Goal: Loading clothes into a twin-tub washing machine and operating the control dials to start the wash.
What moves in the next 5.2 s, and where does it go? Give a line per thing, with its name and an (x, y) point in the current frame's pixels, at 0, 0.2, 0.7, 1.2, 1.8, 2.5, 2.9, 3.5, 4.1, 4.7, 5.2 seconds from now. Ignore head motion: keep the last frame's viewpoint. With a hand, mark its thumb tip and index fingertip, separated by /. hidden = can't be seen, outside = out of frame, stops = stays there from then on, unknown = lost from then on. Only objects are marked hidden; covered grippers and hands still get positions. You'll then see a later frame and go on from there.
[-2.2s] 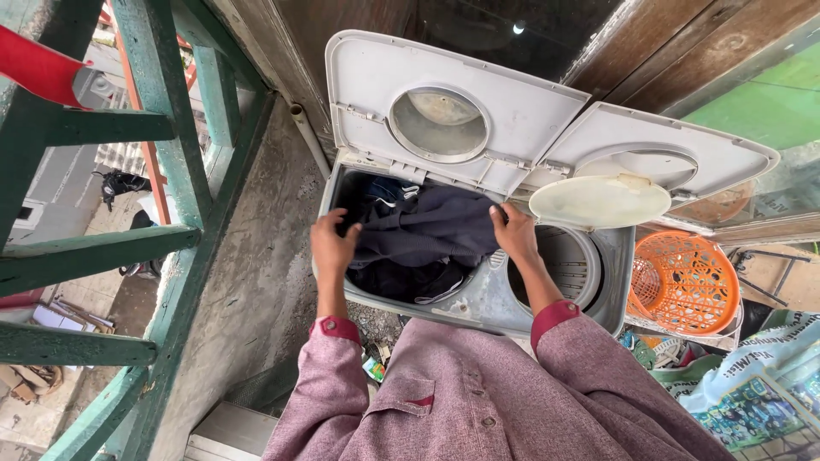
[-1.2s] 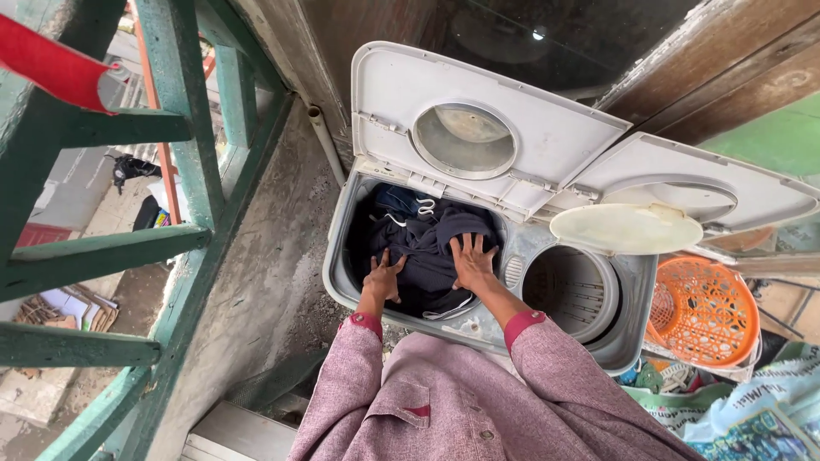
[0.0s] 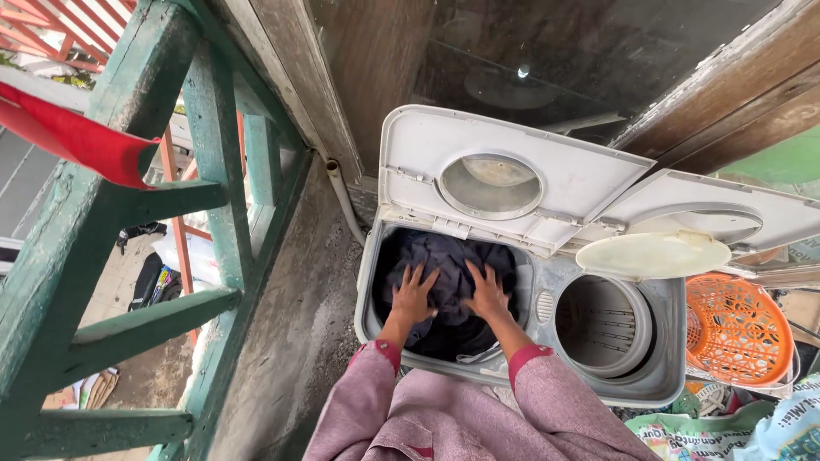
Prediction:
left hand: (436, 312)/(438, 270) (425, 336)/(418, 281) (411, 317)/(414, 280) (440, 289)/(436, 238) (442, 275)/(438, 236) (415, 345)/(435, 287) (416, 331)/(436, 287) (432, 310)/(430, 257) (435, 298)/(433, 249) (434, 321)/(425, 262) (428, 332)/(425, 272)
right hand: (465, 301)/(468, 261) (464, 331)/(471, 274) (459, 331)/(464, 277) (455, 300)/(463, 249) (464, 289)/(468, 246) (454, 353)/(489, 306) (448, 349)/(489, 306) (449, 310)/(470, 259) (456, 298)/(470, 255) (450, 316)/(485, 272) (448, 332)/(486, 282)

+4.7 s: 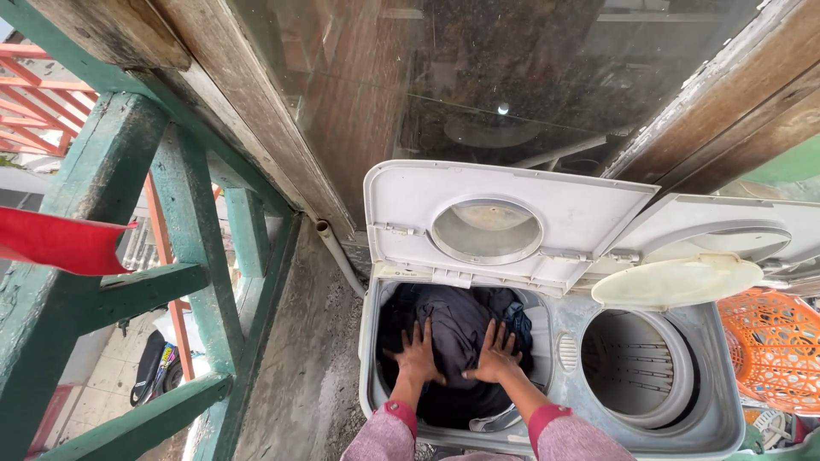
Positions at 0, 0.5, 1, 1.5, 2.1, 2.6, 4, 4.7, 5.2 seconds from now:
dark navy garment: (452, 330) (456, 331) (453, 338) (450, 339) (456, 330) (453, 329) (459, 323) (458, 322) (458, 370)
left hand: (446, 386)/(428, 319) (440, 399)/(429, 330) (423, 402)/(409, 341) (418, 372)/(398, 352) (428, 360)/(442, 318) (443, 380)/(436, 316) (450, 344)/(437, 290) (452, 342)/(436, 291) (447, 310)/(442, 300)
right hand: (463, 376)/(494, 322) (464, 394)/(496, 332) (497, 399)/(510, 370) (494, 387)/(499, 379) (490, 404)/(487, 382) (489, 370)/(497, 366) (475, 340)/(489, 300) (474, 337)/(484, 302) (499, 328)/(501, 314)

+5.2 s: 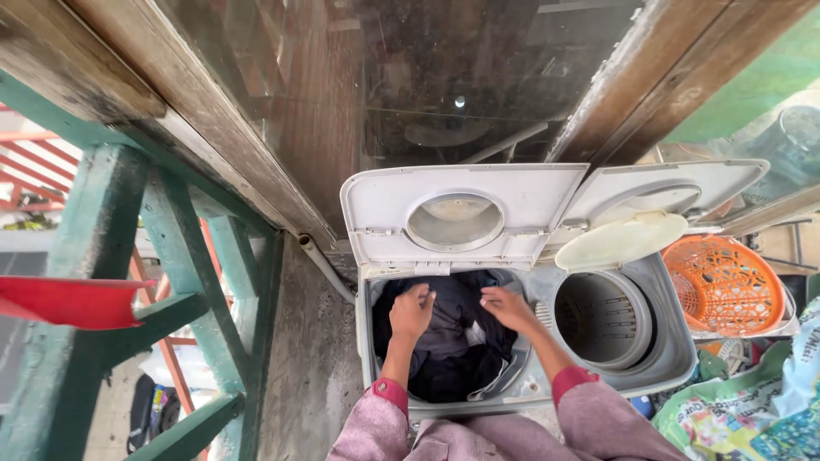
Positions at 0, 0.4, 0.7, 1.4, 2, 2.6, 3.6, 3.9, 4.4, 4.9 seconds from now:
large wash tub lid with round window: (457, 219) (458, 220) (460, 227) (461, 227) (462, 233) (463, 241) (475, 295) (467, 318) (460, 338) (457, 339)
left hand: (433, 295)/(428, 287) (377, 230)/(366, 214) (379, 220)/(357, 182) (374, 220)/(357, 182) (378, 222)/(356, 192) (382, 237)/(356, 207) (365, 305)/(355, 292) (377, 369)/(355, 324) (386, 368)/(362, 355) (398, 364)/(374, 363)
right hand: (482, 303)/(482, 291) (535, 239)/(532, 226) (556, 202)/(583, 167) (563, 201)/(568, 173) (564, 189)/(565, 177) (569, 193)/(571, 192) (626, 290)/(573, 273) (575, 305)/(567, 297) (542, 337)/(544, 319) (532, 337)/(537, 325)

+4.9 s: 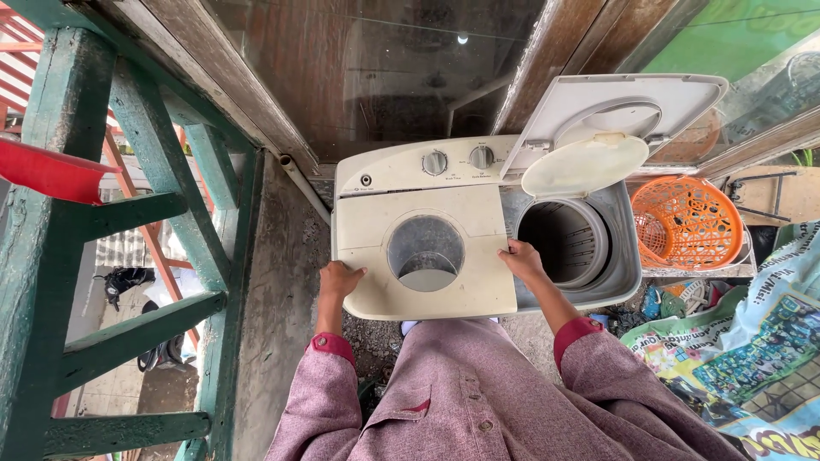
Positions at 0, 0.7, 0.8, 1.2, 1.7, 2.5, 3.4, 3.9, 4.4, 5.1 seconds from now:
cream spin tub outer lid: (614, 120) (614, 120) (614, 120) (614, 120) (614, 120) (614, 120) (614, 120) (623, 120) (632, 132) (608, 223)
left hand: (368, 270)/(347, 270) (368, 261)/(341, 264) (369, 260)/(340, 262) (371, 257)/(352, 256) (374, 265)/(347, 247) (377, 270)/(352, 252) (377, 269)/(352, 253) (375, 270)/(352, 252) (380, 272)/(352, 252) (514, 224)/(516, 225)
right hand: (493, 251)/(501, 242) (499, 256)/(505, 244) (499, 258)/(506, 245) (501, 252)/(505, 240) (500, 251)/(505, 240) (434, 171)/(443, 176) (434, 164)/(442, 170) (514, 89)/(513, 84) (553, 100)/(559, 92) (544, 270)/(559, 250)

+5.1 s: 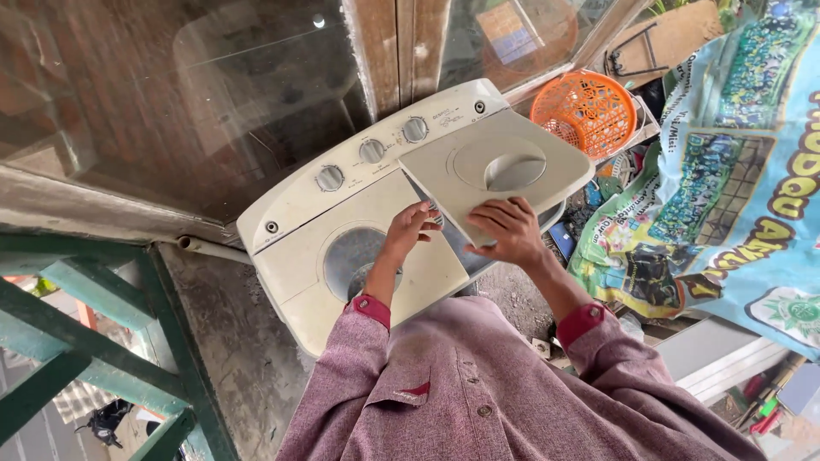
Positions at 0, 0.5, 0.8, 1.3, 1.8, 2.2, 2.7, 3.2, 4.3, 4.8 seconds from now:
cream spin tub outer lid: (500, 173) (490, 186) stops
left hand: (426, 206)/(430, 204) (442, 221)/(431, 220) (436, 221)/(424, 210) (439, 226)/(434, 222) (440, 232)/(418, 211) (416, 231)/(406, 220) (360, 245)/(344, 236) (339, 261)/(318, 251) stops
right hand: (462, 247)/(469, 220) (463, 283)/(458, 238) (461, 265)/(458, 223) (479, 222)/(495, 207) (475, 219)/(492, 212) (473, 218)/(489, 212) (436, 192)/(444, 192) (335, 186)/(345, 185) (336, 181)/(330, 200) (350, 166)/(366, 179)

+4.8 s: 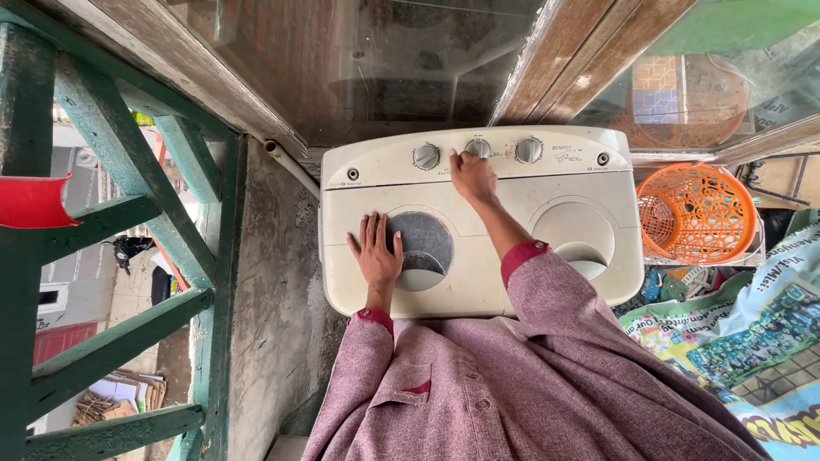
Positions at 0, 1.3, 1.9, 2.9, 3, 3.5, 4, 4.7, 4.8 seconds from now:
right hand: (449, 153)/(457, 171) (461, 176)/(462, 165) (426, 165)/(434, 155) (425, 163)/(438, 157) (425, 162)/(436, 154) (422, 157)/(433, 159) (423, 157)/(429, 168) (428, 160)/(439, 143) (428, 166)/(431, 149)

